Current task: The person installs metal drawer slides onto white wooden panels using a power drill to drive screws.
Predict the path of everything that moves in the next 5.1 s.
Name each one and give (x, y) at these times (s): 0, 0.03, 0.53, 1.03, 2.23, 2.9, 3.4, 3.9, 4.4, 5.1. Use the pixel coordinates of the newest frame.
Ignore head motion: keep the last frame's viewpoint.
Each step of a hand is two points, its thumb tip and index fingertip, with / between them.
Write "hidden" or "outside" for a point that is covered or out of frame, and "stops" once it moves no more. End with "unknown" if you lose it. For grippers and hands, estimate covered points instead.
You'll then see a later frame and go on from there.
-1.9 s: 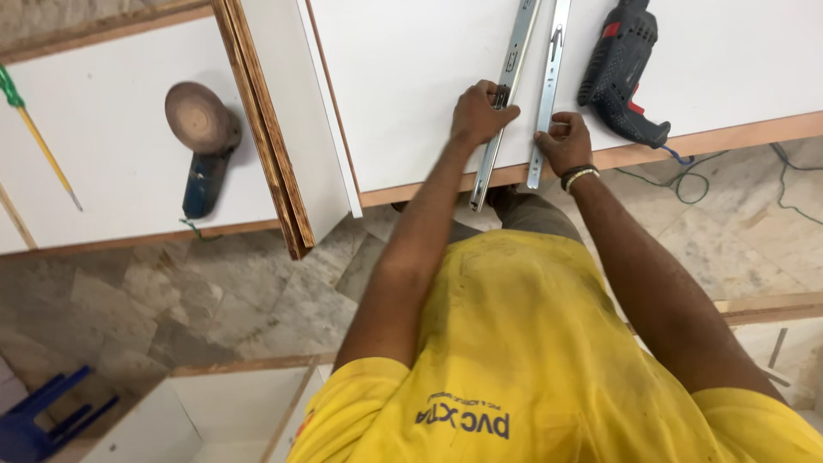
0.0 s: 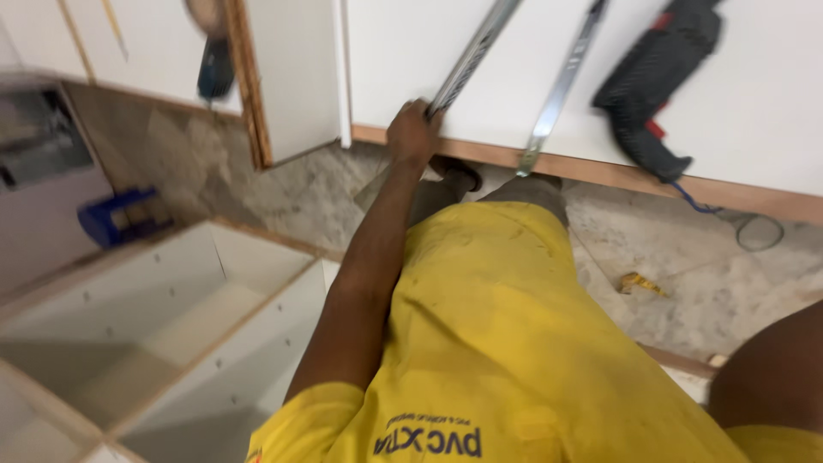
wide metal drawer slide channel: (478, 46) (473, 51) (447, 91) (428, 123) stops
small wooden block: hidden hidden (468, 152) (350, 187) hidden (346, 130) (349, 130) (351, 131) (353, 131) (359, 133)
left hand: (439, 113)/(426, 114) (438, 113)/(424, 113) (423, 142)/(420, 137) (342, 192)/(348, 180) (341, 137)/(338, 118) (345, 163)/(349, 156) (362, 154)/(365, 145) (353, 137)/(357, 139) (350, 137)/(357, 141) (357, 137)/(364, 142)

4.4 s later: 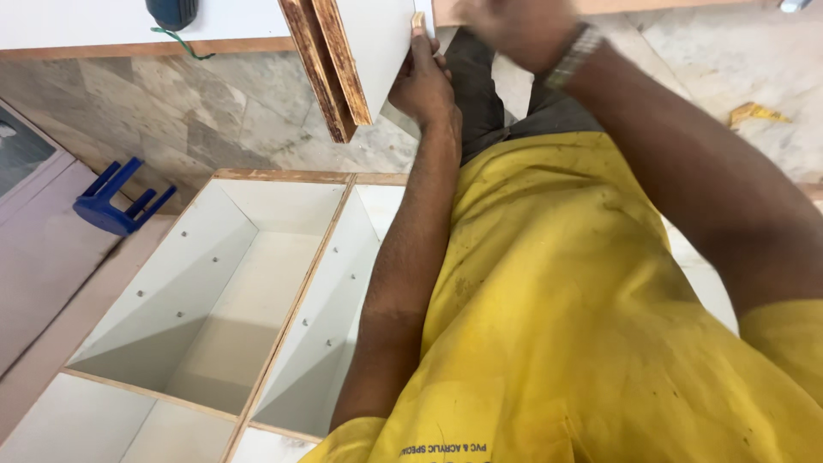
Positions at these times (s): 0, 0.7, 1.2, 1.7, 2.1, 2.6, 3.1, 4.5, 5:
small wooden block: (418, 22) (425, 21) (421, 21) (422, 21) (421, 20) (415, 23) (411, 23) (410, 24) (422, 6)
black pen: hidden hidden (462, 49) (461, 47) outside (459, 1) (427, 5) (504, 6) outside
right hand: (474, 19)/(487, 21) outside (442, 41)/(433, 29) (437, 40)/(433, 35) outside/(442, 14) (438, 9)/(435, 20) outside/(430, 1) (493, 4)/(477, 19) (434, 31)/outside

